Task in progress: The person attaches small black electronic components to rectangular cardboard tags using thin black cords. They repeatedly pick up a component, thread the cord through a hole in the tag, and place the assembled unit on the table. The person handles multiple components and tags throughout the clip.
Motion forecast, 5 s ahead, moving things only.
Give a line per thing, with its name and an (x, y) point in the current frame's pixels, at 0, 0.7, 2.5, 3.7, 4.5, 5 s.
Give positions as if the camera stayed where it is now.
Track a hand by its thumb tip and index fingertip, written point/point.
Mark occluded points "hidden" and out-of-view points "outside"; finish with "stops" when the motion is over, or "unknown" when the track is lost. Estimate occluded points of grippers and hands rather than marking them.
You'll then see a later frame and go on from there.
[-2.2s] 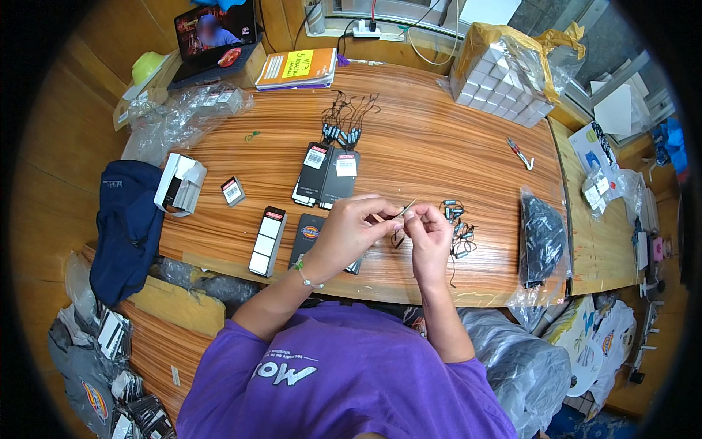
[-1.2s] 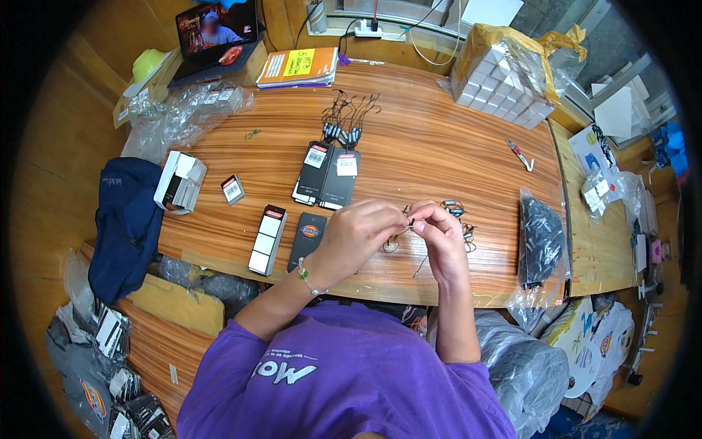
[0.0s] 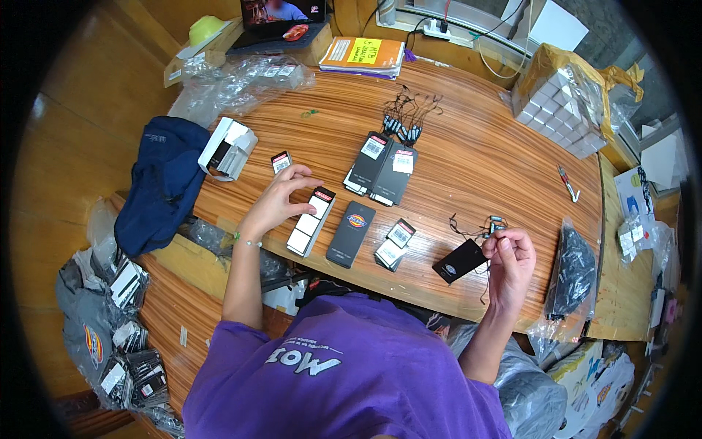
black tag with barcode label: (460, 261) (440, 267) (458, 250) (448, 240) (452, 245) (439, 262)
black cord with plastic seal: (486, 240) (454, 230) (489, 241) (455, 230) (456, 237) (453, 261)
long tag with white panels: (309, 222) (430, 231) (460, 242) (473, 229) hidden hidden
left hand: (314, 215)/(320, 185) (432, 227)/(431, 217) (446, 249)/(456, 244) (454, 240)/(452, 225) (453, 238)/(453, 232) (453, 254)/(452, 254)
right hand: (502, 240)/(500, 233) (453, 236)/(466, 222) (526, 227)/(522, 224) (534, 234)/(531, 228) (467, 242)/(475, 227) (459, 261)/(465, 255)

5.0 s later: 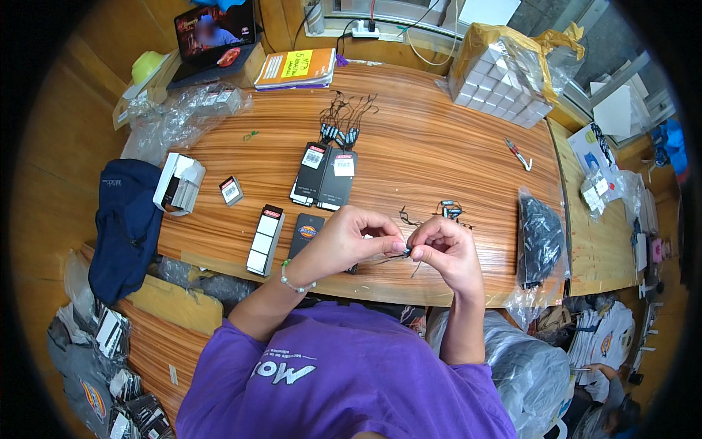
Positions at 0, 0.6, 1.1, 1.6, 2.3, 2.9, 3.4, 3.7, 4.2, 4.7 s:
black tag with barcode label: (393, 256) (401, 238) (360, 201) (306, 168) stops
black cord with plastic seal: (405, 252) (416, 194) (407, 138) (332, 119) (331, 131) hidden hidden hidden hidden hidden
black logo tag: (305, 236) (305, 236) (305, 236) (305, 236) (305, 236) (305, 236) (296, 249) (293, 249) stops
small barcode label: hidden hidden (355, 237) (355, 237) (355, 237) (355, 237) (355, 231) (355, 238) (344, 255) (342, 258)
left hand: (402, 246)/(402, 246) (400, 219)/(388, 178) (358, 192)/(362, 160) (309, 154)/(310, 138) (294, 168)/(291, 137) (304, 248)/(309, 212) (304, 247)/(306, 213) (305, 239)/(302, 213) (301, 238)/(296, 215) (303, 234)/(302, 212)
right hand: (410, 251)/(416, 244) (430, 202)/(413, 225) (402, 146)/(383, 151) (364, 59)/(353, 63) (345, 87)/(340, 85) (363, 214)/(370, 203) (356, 241)/(371, 225) (355, 241)/(367, 231) (347, 257)/(356, 245) (346, 259)/(353, 243)

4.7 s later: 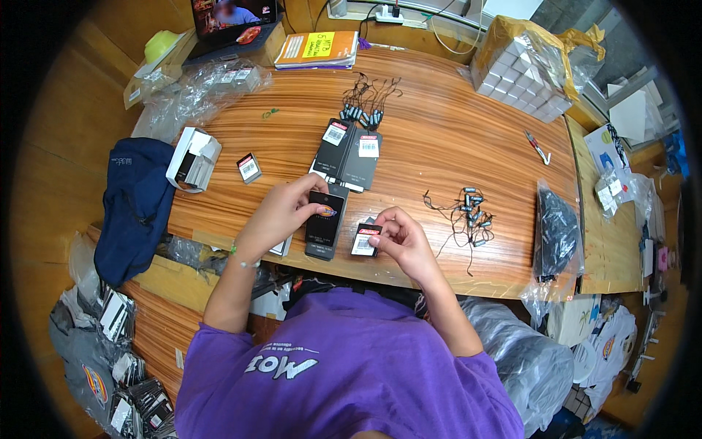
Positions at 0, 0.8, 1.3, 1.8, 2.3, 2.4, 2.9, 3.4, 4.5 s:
black logo tag: (324, 219) (380, 252) (401, 279) (361, 294) (350, 273) (354, 272) (382, 242) (400, 237) (413, 230)
small barcode label: (366, 239) (379, 244) (407, 264) (367, 278) (357, 259) (361, 258) (383, 243) hidden hidden
black cord with plastic seal: hidden (475, 189) (440, 245) (403, 267) (407, 287) (400, 283) (368, 262) (408, 274) hidden
left hand: (326, 214)/(326, 191) (371, 236)/(374, 224) (404, 251)/(413, 248) (361, 264)/(369, 258) (354, 255)/(356, 242) (356, 253)/(357, 239) (378, 241)/(380, 227) (393, 239)/(398, 226) (406, 237)/(407, 225)
right hand: (369, 241)/(378, 225) (481, 179)/(485, 179) (432, 247)/(434, 239) (485, 282)/(493, 255) (458, 271)/(447, 274) (423, 274)/(414, 278) (395, 249)/(402, 256) (408, 242)/(411, 247) (412, 234)/(418, 240)

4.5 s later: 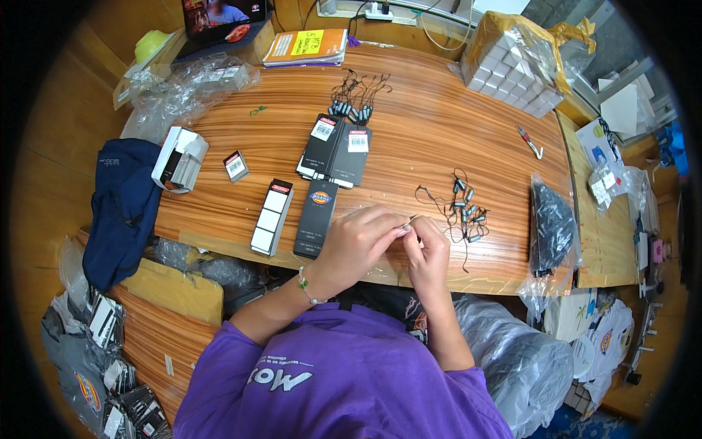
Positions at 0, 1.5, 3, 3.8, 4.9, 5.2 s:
black logo tag: (406, 224) (393, 250) (410, 249) (410, 250) (419, 276) (441, 299)
small barcode label: hidden (393, 246) (418, 241) (417, 241) hidden hidden
black cord with plastic seal: hidden (404, 249) (429, 237) (427, 240) (442, 248) (443, 254)
long tag with white panels: (271, 216) (271, 216) (400, 232) (403, 227) (424, 278) (445, 302)
left hand: (399, 232)/(399, 219) (385, 245)/(390, 219) (403, 224)/(403, 204) (410, 231)/(421, 220) (433, 255)/(439, 237) (441, 266)/(444, 257)
right hand: (405, 229)/(411, 235) (482, 211)/(476, 204) (431, 228)/(434, 230) (433, 220)/(438, 213) (512, 211)/(506, 206) (513, 212)/(506, 206)

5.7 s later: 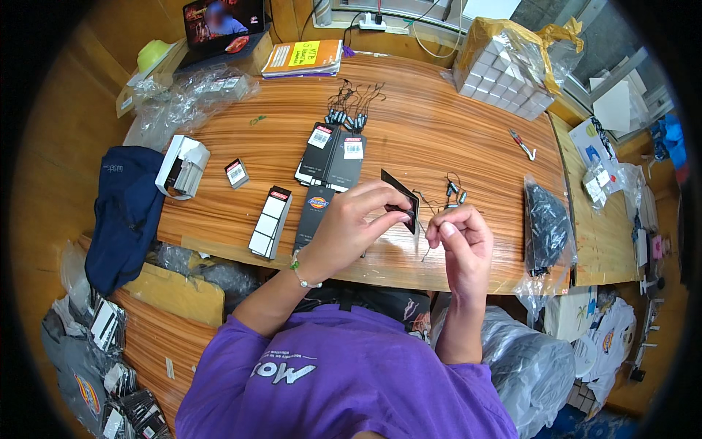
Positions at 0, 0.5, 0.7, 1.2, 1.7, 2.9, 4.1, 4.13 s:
black logo tag: (400, 201) (407, 232) (405, 237) (402, 235) (395, 240) (403, 233) (387, 236) (385, 240)
small barcode label: hidden hidden (404, 239) (399, 237) hidden (409, 225) (395, 227) (394, 230)
black cord with plastic seal: (410, 215) (402, 215) (406, 219) (406, 219) (406, 231) (444, 192) stops
long tag with white panels: (408, 194) (415, 249) hidden hidden hidden hidden hidden hidden
left hand: (403, 218)/(404, 207) (401, 220)/(407, 207) (402, 223)/(409, 211) (402, 221)/(410, 212) (404, 223)/(410, 220) (408, 220)/(411, 201) (395, 245)/(413, 222) (395, 249)/(413, 224)
right hand: (445, 224)/(444, 222) (421, 237)/(433, 206) (419, 237)/(430, 206) (419, 235)/(432, 205) (410, 233)/(426, 208) (444, 198)/(426, 199) (435, 201)/(426, 195) (433, 202)/(425, 196)

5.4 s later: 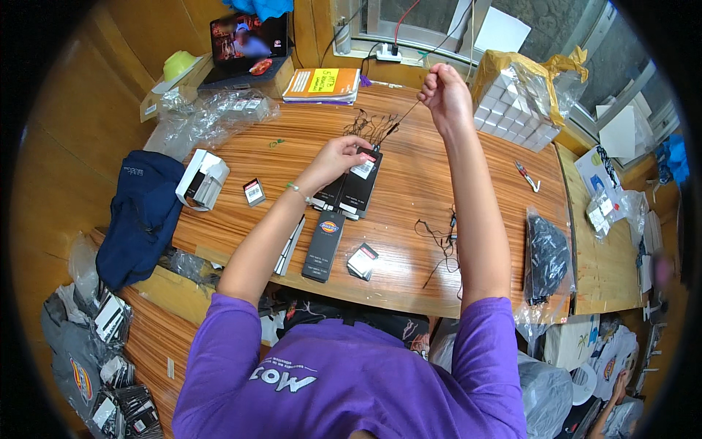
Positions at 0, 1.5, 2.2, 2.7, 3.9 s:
left hand: (367, 159)/(371, 150) (339, 184)/(331, 172) (340, 181)/(329, 158) (331, 210)/(333, 174) (322, 238)/(326, 223)
right hand: (441, 65)/(432, 70) (370, 186)/(378, 173) (367, 187)/(366, 165) (371, 219)/(374, 201) (365, 259)/(369, 243)

